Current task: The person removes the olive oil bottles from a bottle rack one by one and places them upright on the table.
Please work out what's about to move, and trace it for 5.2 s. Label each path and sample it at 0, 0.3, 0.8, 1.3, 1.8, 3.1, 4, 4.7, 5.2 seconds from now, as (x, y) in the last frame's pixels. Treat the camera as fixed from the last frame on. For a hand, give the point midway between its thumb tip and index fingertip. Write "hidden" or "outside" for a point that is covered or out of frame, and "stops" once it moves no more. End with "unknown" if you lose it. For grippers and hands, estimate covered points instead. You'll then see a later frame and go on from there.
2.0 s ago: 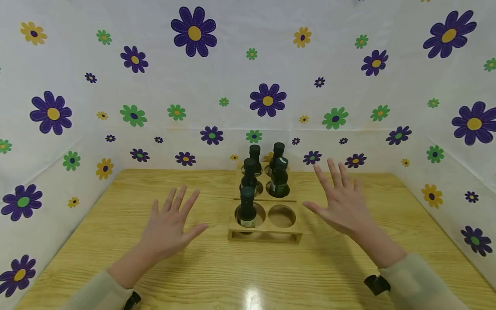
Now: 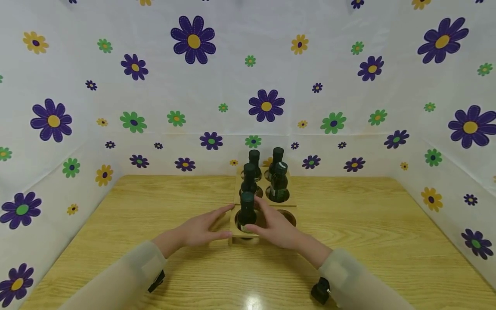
dark olive oil bottle with cream label: (247, 214) (247, 214) (247, 214) (248, 215) (254, 210) (324, 194) (321, 187) stops
right hand: (248, 208) (246, 212) (246, 213) (248, 212) (254, 208) (322, 192) (320, 183) stops

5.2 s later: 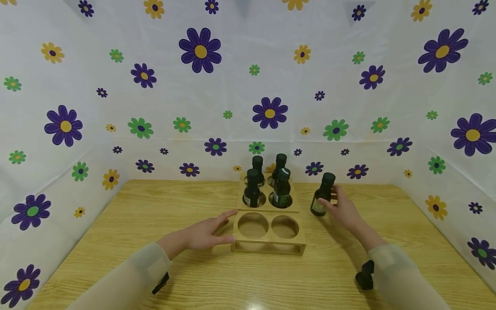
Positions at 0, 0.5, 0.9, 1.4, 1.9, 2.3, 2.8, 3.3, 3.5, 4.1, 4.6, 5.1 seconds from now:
right hand: (323, 190) (342, 187) (341, 189) (312, 189) (291, 186) (285, 184) (282, 185) (282, 185) (283, 184) (283, 184) (283, 184) (285, 178)

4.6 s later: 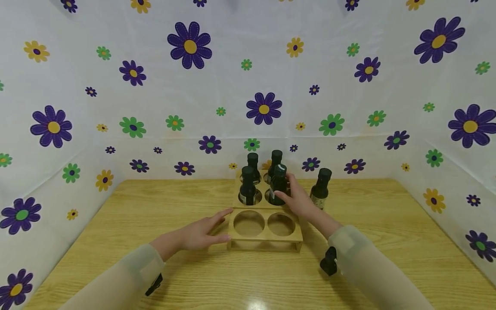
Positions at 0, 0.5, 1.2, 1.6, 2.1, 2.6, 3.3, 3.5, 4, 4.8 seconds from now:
green olive oil bottle with white-marked cap: (278, 185) (279, 180) (296, 179) (313, 181) (338, 191) (351, 193) (339, 191) stops
right hand: (279, 180) (280, 175) (299, 174) (314, 177) (339, 186) (352, 187) (339, 184) (338, 184) (340, 183) (350, 163)

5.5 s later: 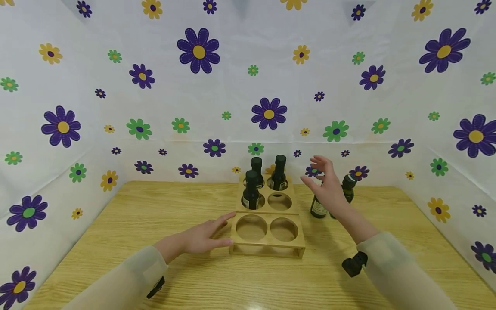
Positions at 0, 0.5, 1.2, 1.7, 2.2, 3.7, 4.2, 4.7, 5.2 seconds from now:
dark olive oil bottle with black cap: (279, 174) (279, 174) (279, 174) (279, 173) (279, 173) (279, 172) (280, 172) (292, 180) (314, 187)
right hand: (308, 166) (292, 168) (286, 171) (280, 171) (278, 173) (278, 171) (279, 172) (291, 180) (312, 187)

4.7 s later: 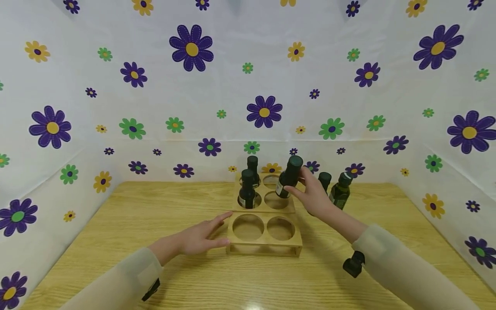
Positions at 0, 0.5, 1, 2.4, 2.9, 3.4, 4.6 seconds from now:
dark olive oil bottle with black cap: (288, 178) (310, 185) (333, 197) (361, 200) stops
right hand: (287, 179) (308, 186) (331, 196) (358, 197) (356, 195) (358, 192) (315, 186)

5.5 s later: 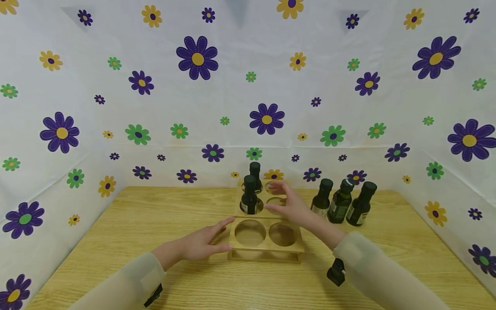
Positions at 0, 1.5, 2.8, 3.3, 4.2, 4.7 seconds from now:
dark olive oil bottle with white label: (249, 196) (249, 196) (249, 193) (257, 187) (299, 187) (324, 197)
right hand: (268, 193) (248, 196) (250, 191) (259, 185) (299, 186) (322, 198)

